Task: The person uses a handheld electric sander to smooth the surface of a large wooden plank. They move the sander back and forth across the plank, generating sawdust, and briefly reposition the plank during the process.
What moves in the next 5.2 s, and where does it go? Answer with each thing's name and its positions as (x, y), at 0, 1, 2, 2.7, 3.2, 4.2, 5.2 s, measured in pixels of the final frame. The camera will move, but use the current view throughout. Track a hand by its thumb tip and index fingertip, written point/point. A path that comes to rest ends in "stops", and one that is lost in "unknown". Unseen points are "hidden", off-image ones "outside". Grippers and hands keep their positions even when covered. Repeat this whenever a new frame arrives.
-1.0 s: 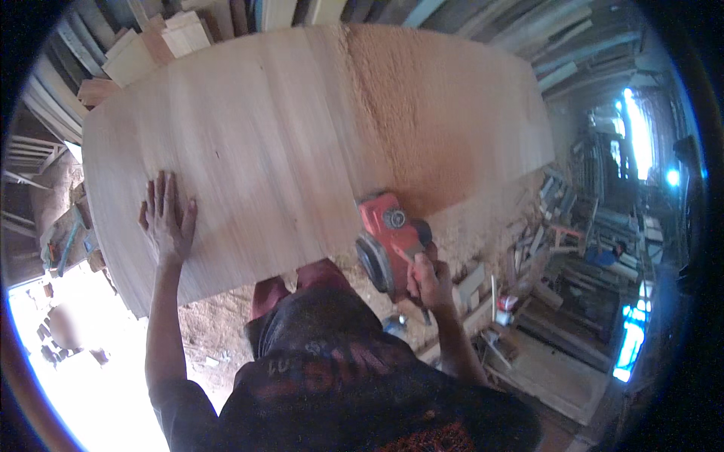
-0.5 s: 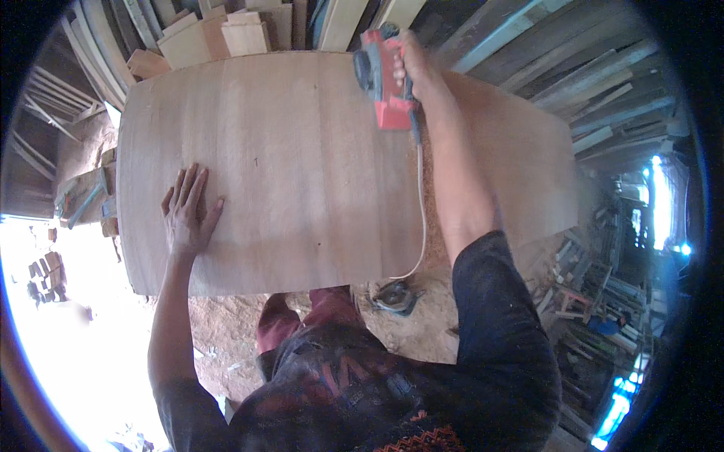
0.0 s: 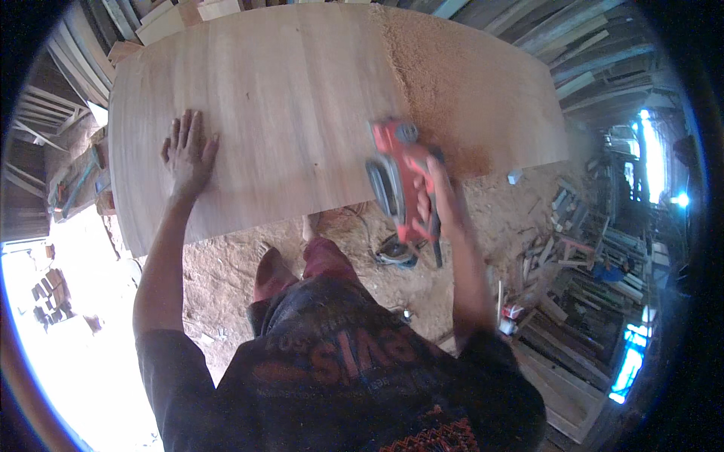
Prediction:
red handheld electric sander: (402, 181) (363, 170) (392, 138) (422, 192) (397, 44) (416, 72) (436, 88)
large wooden plank: (322, 113) (301, 115) (320, 110) (339, 111) (348, 100) (355, 96) (369, 98)
left hand: (213, 139)/(196, 115) (175, 176)/(149, 159) (172, 183)/(148, 165) (171, 179)/(148, 161) (292, 126)/(270, 100) (292, 125)/(266, 100) (287, 127)/(263, 100)
right hand: (432, 159)/(416, 187) (389, 147)/(377, 169) (424, 122)/(405, 147) (449, 189)/(437, 219) (412, 7)/(398, 31) (436, 43)/(417, 62) (460, 65)/(440, 80)

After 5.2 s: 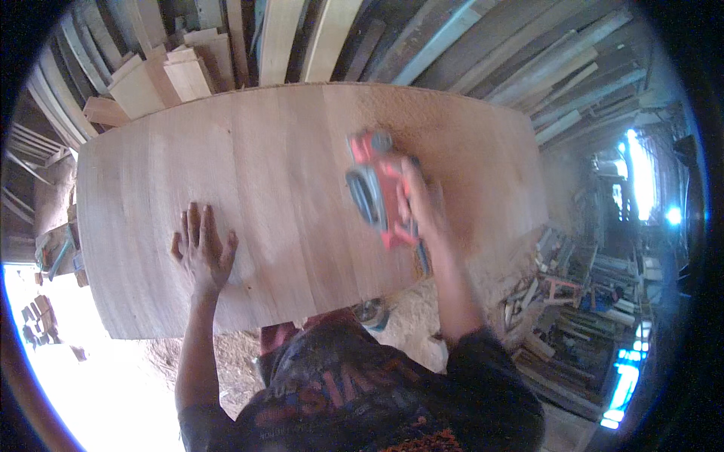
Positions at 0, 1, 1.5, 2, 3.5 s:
red handheld electric sander: (382, 188) (405, 216) (398, 161) (425, 257) (409, 104)
large wooden plank: (311, 198) (323, 195) (335, 203) (340, 194) (345, 194)
left hand: (228, 234)/(204, 207) (224, 235)/(200, 210) (215, 234)/(196, 207) (219, 232)/(196, 207) (210, 235)/(189, 210)
right hand: (410, 160)/(390, 174) (429, 204)/(417, 226) (419, 130)/(398, 141) (450, 255)/(440, 278) (429, 73)/(409, 85)

